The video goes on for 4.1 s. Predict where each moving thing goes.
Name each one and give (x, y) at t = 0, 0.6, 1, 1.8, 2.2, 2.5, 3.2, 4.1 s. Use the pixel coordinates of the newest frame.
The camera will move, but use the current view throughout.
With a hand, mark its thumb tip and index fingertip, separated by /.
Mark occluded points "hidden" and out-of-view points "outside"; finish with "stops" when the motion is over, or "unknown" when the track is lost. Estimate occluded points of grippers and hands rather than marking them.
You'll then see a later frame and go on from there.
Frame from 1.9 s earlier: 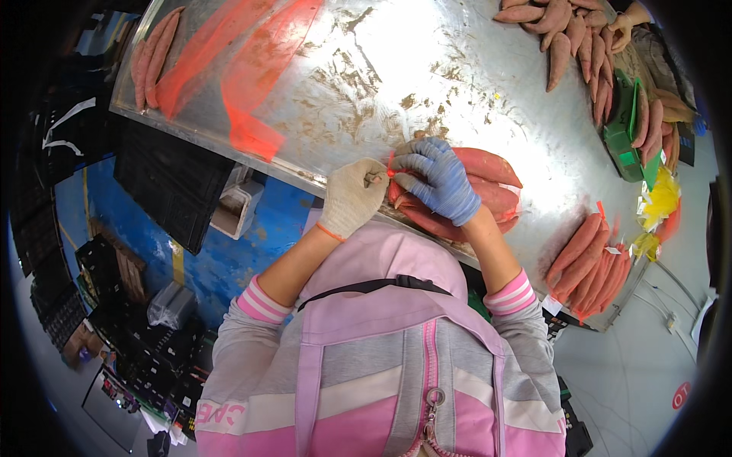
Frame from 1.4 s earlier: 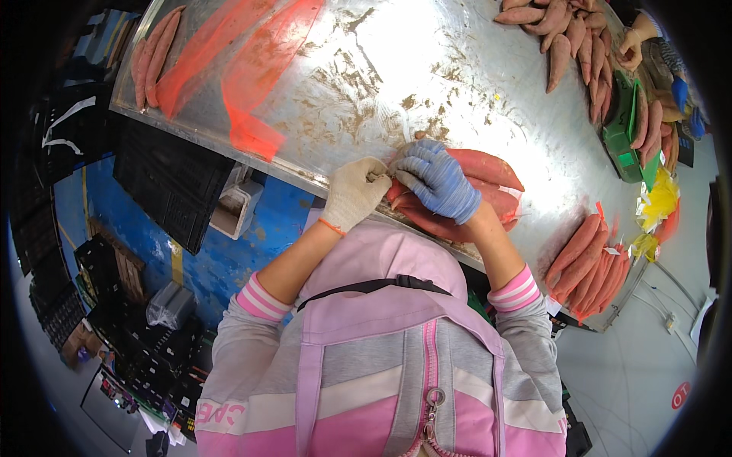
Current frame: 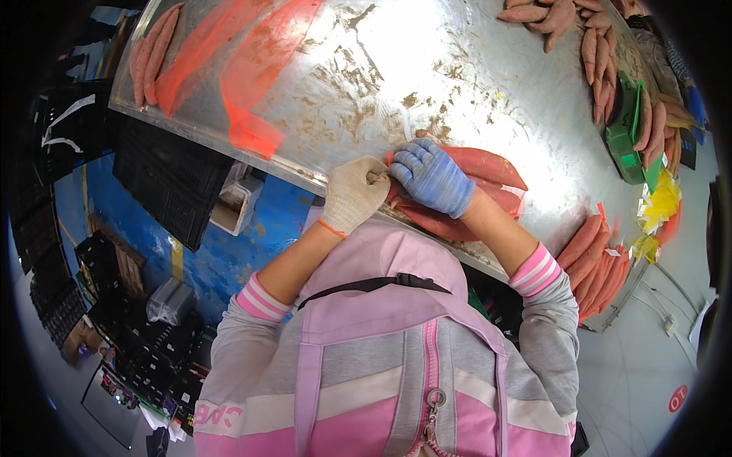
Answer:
left hand: (381, 177)/(380, 171) (386, 175)/(386, 170) (384, 174)/(382, 169) (396, 170)/(392, 166) (388, 168)/(387, 167) stops
right hand: (402, 181)/(396, 165) (408, 175)/(402, 164) (402, 170)/(401, 162) (411, 167)/(408, 154) (410, 169)/(406, 155) (408, 172)/(402, 159) (404, 173)/(398, 157) (407, 165)/(403, 155)

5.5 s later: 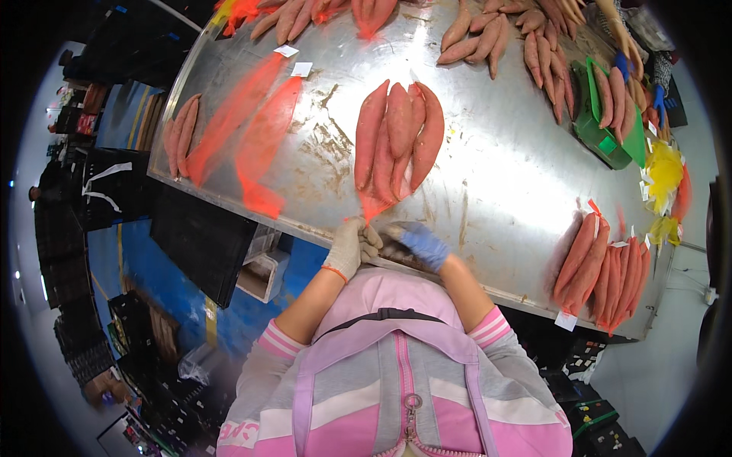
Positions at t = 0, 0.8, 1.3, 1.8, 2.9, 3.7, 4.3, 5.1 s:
red mesh bag of sweet potatoes: (397, 143) (396, 147) (400, 150) (401, 152) (397, 139) (406, 159) (413, 162) (413, 158)
short plump sweet potato: (399, 119) (399, 126) (409, 133) (415, 137) (386, 120) (473, 236) (474, 220) (489, 206)
left hand: (361, 220)/(368, 236) (371, 206)/(376, 212) (413, 235)/(400, 216) (401, 221)/(400, 219) (439, 201)/(440, 196) (411, 189)/(410, 189) (421, 196)/(423, 205) (451, 216)/(456, 213)
right hand: (388, 226)/(385, 237) (403, 214)/(399, 207) (406, 235)/(402, 234) (425, 225)/(422, 242) (393, 162)/(407, 134) (494, 268)/(472, 265) (485, 246)/(461, 239) (410, 191)/(413, 174)

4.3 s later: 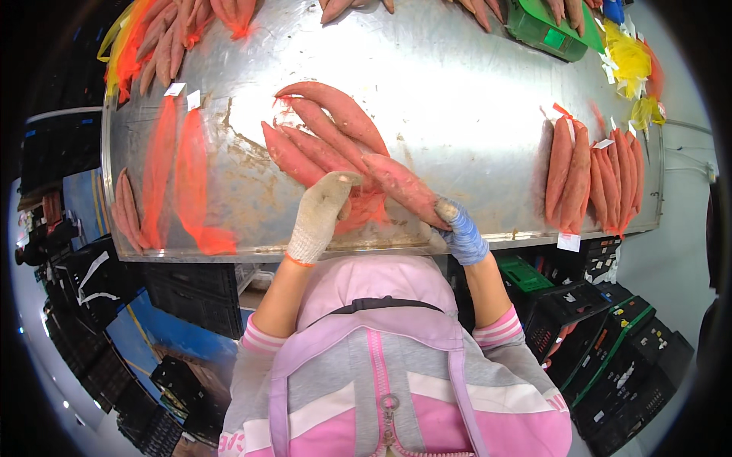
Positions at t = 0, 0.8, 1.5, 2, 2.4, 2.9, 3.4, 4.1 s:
red mesh bag of sweet potatoes: (326, 146) (321, 145) (329, 142) (323, 136) (318, 141) (322, 146) (311, 141) (246, 148)
pair of long sweet potatoes: (336, 122) (332, 123) (342, 120) (339, 114) (335, 121) (341, 127) (336, 117) (404, 212)
left hand: (348, 179)/(358, 185) (380, 195)/(386, 189) (349, 188)/(350, 172) (349, 192)/(350, 172) (347, 189)/(343, 173) (344, 184)/(342, 173) (340, 180)/(336, 168) (263, 167)/(259, 162)
right hand: (444, 202)/(420, 199) (337, 178)/(334, 157) (371, 173)/(380, 115) (355, 164)/(369, 121) (360, 174)/(357, 138) (376, 208)/(368, 155) (350, 165)/(366, 137) (451, 239)/(435, 231)

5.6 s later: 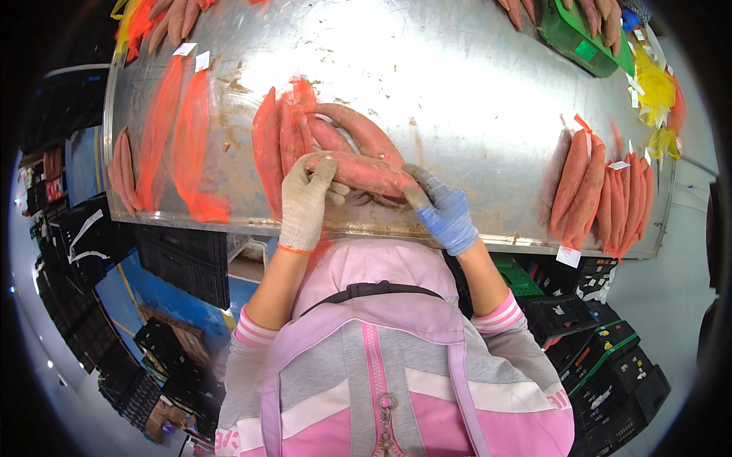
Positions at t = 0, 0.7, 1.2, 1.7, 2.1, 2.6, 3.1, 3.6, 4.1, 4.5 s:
short plump sweet potato: (364, 174) (368, 172) (374, 167) (368, 174) (372, 186) (374, 182) (376, 179) (374, 184) (373, 185) (384, 158)
left hand: (330, 159)/(335, 157) (323, 164)/(332, 153) (314, 161)/(342, 150) (302, 160)/(341, 155) (335, 172)/(344, 170) (348, 202)/(343, 162) (351, 198)/(344, 159) (333, 173)/(347, 172) (332, 173)/(341, 176) (316, 165)/(339, 169)
right hand: (408, 191)/(411, 167) (424, 168)/(407, 168) (430, 170)/(422, 157) (427, 186)/(425, 161) (425, 200)/(426, 165) (422, 187)/(431, 152) (424, 187)/(432, 152) (428, 178)/(421, 185) (426, 180)/(416, 178) (436, 160)/(418, 166)

